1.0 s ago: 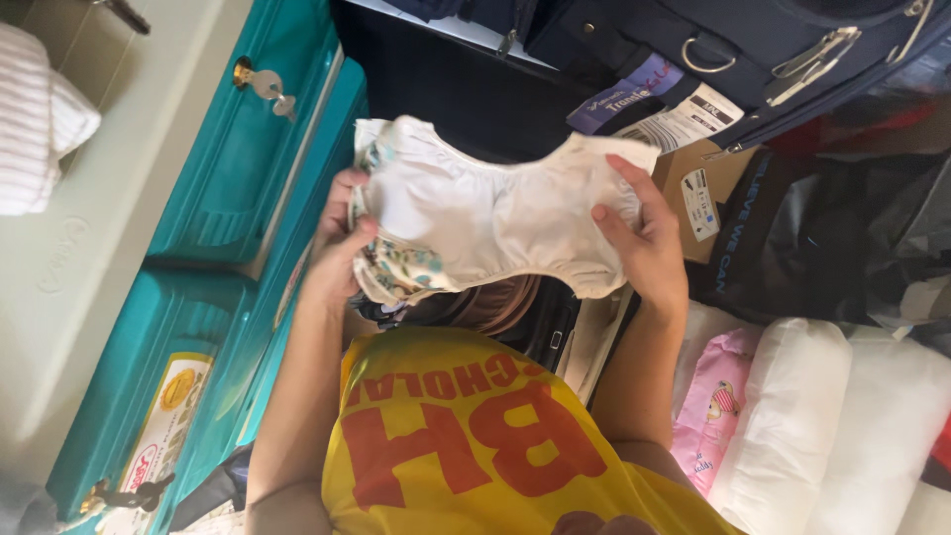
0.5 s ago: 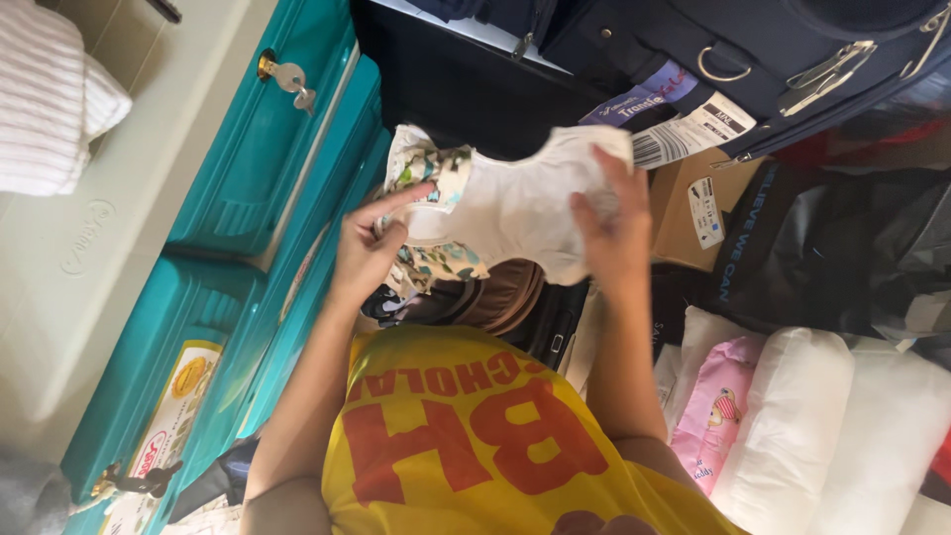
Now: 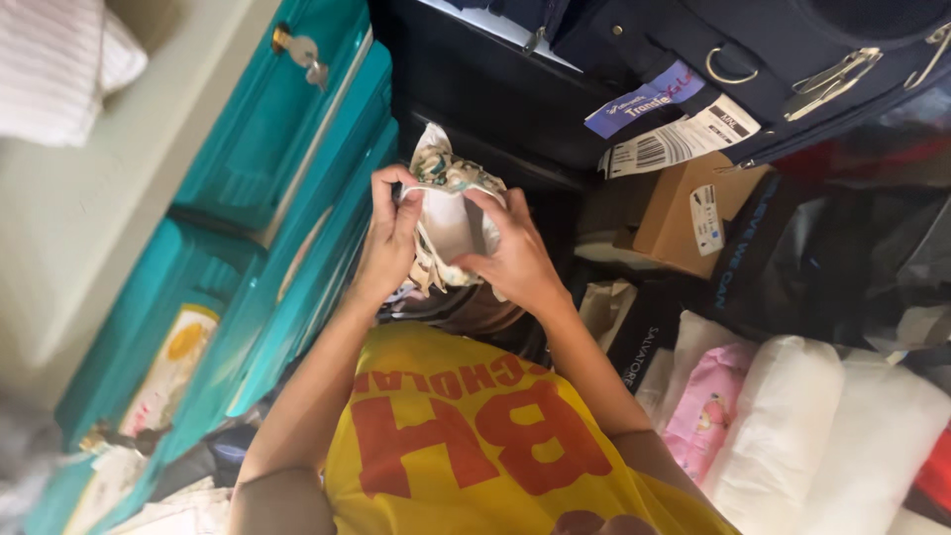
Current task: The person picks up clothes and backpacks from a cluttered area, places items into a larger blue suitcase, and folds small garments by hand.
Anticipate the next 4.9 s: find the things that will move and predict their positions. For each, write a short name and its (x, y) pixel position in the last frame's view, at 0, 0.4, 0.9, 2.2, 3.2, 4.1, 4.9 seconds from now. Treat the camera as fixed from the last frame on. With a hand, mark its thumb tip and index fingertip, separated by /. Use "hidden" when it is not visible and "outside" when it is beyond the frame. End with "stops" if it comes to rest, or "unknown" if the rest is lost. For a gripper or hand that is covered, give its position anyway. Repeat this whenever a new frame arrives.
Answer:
white and patterned cloth diaper: (449, 215) (406, 242) (352, 350) outside outside outside outside
left hand: (416, 194)/(415, 188) (402, 300)/(422, 288) (295, 448)/(233, 369) outside outside outside outside
right hand: (455, 265)/(468, 195) (403, 322)/(406, 207) (416, 299)/(392, 233) outside outside outside outside

